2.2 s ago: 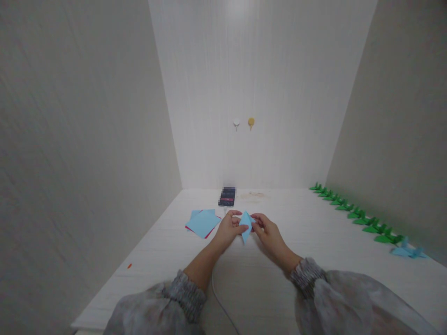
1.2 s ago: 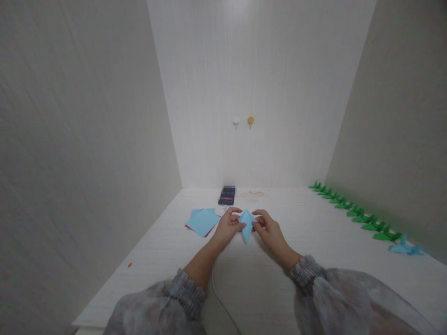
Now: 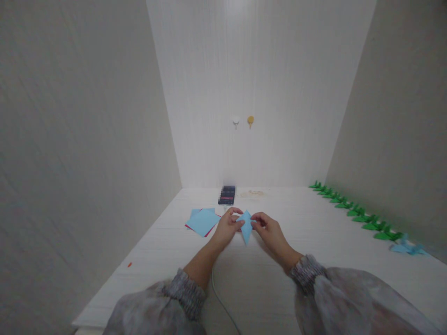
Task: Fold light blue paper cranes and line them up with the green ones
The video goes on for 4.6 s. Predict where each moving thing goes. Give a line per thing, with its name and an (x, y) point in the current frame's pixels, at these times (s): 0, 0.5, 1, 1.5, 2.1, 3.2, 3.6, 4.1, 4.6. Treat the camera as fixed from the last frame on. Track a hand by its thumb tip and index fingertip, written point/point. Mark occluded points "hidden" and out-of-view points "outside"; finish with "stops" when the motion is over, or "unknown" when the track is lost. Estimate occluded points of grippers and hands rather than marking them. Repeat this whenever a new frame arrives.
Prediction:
left hand: (247, 221)/(242, 215) (246, 221)/(241, 217) (250, 226)/(244, 216) (249, 229)/(241, 213) (247, 228)/(241, 212) (248, 226)/(241, 214) (248, 225)/(243, 214) (248, 223)/(245, 216) (247, 223)/(251, 218)
right hand: (254, 223)/(252, 219) (254, 222)/(251, 219) (251, 225)/(251, 222) (251, 226)/(250, 225) (250, 227)/(246, 225) (247, 230)/(244, 227) (248, 228)/(241, 225) (250, 226)/(246, 225) (248, 229)/(247, 226)

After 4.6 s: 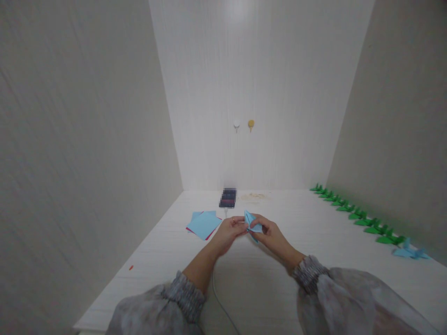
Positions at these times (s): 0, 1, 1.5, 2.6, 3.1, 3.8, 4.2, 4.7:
light blue folded origami paper: (252, 222) (249, 223) (248, 225) (248, 228) (247, 228) (248, 230) (250, 233) (249, 235)
left hand: (250, 225)/(253, 220) (248, 225)/(243, 214) (250, 232)/(244, 220) (254, 235)/(250, 228) (255, 233)/(251, 229) (256, 238)/(254, 233) (258, 237)/(254, 240) (257, 243)/(253, 243)
right hand: (250, 231)/(250, 229) (251, 227)/(252, 226) (253, 227)/(253, 225) (254, 222)/(251, 229) (253, 225)/(251, 230) (254, 224)/(253, 230) (255, 222)/(257, 229) (261, 217)/(259, 225)

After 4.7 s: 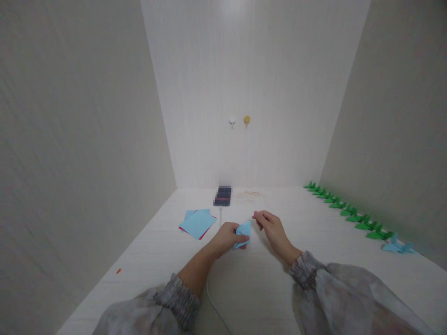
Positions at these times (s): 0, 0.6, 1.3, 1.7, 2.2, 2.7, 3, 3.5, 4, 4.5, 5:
left hand: (251, 239)/(246, 240) (249, 235)/(247, 232) (251, 235)/(249, 228) (248, 221)/(246, 222) (247, 219)/(247, 222) (245, 218)/(244, 221) (244, 217)/(244, 220) (245, 217)/(246, 221) (245, 218)/(244, 220) (245, 219)/(243, 219) (248, 230)/(242, 219)
right hand: (255, 213)/(253, 221) (246, 227)/(245, 230) (249, 225)/(247, 227) (249, 223)/(248, 227) (247, 226)/(248, 230) (247, 227)/(248, 232) (246, 228)/(247, 232) (247, 227)/(247, 232) (247, 227)/(247, 231) (249, 222)/(251, 220) (248, 226)/(251, 218)

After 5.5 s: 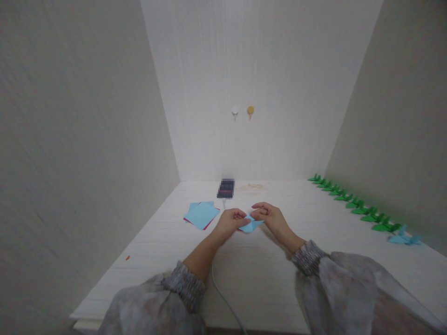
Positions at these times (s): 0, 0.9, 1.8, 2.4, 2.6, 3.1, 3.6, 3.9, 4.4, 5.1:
light blue folded origami paper: (250, 224) (250, 218) (248, 214) (251, 212) stops
left hand: (251, 220)/(247, 218) (253, 216)/(247, 213) (251, 209)/(248, 210) (246, 203)/(245, 205) (246, 203)/(244, 205) (246, 206)/(246, 205) (244, 205)/(247, 204) (243, 204)/(245, 203) (241, 203)/(244, 203) (232, 197)/(239, 201)

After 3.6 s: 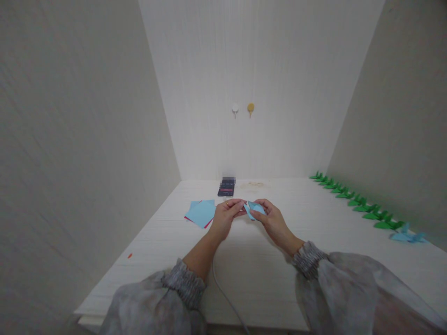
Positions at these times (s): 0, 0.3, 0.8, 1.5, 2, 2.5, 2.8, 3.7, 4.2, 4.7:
light blue folded origami paper: (254, 210) (254, 210) (252, 210) (252, 210) (249, 212) (248, 211) (246, 211) (246, 212) stops
left hand: (242, 203)/(246, 202) (242, 203)/(245, 201) (240, 201)/(243, 202) (231, 195)/(238, 199) (248, 207)/(245, 209) (248, 209)/(245, 207) (250, 212)/(245, 204) (248, 210)/(244, 204) (245, 212)/(247, 203) (244, 214)/(247, 204)
right hand: (252, 212)/(254, 205) (252, 211)/(254, 204) (251, 211)/(253, 205) (251, 211)/(253, 205) (252, 209)/(248, 206) (253, 208)/(250, 208) (252, 210)/(250, 209) (251, 209)/(252, 210) stops

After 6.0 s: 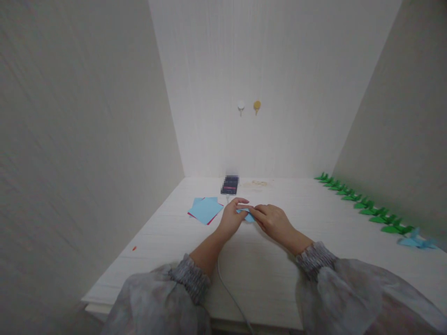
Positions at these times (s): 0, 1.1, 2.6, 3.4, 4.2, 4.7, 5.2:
right hand: (256, 216)/(249, 211) (257, 209)/(253, 206) (257, 210)/(256, 208) (260, 206)/(254, 203) (260, 205)/(254, 203) (258, 205)/(254, 205) (257, 205)/(255, 208)

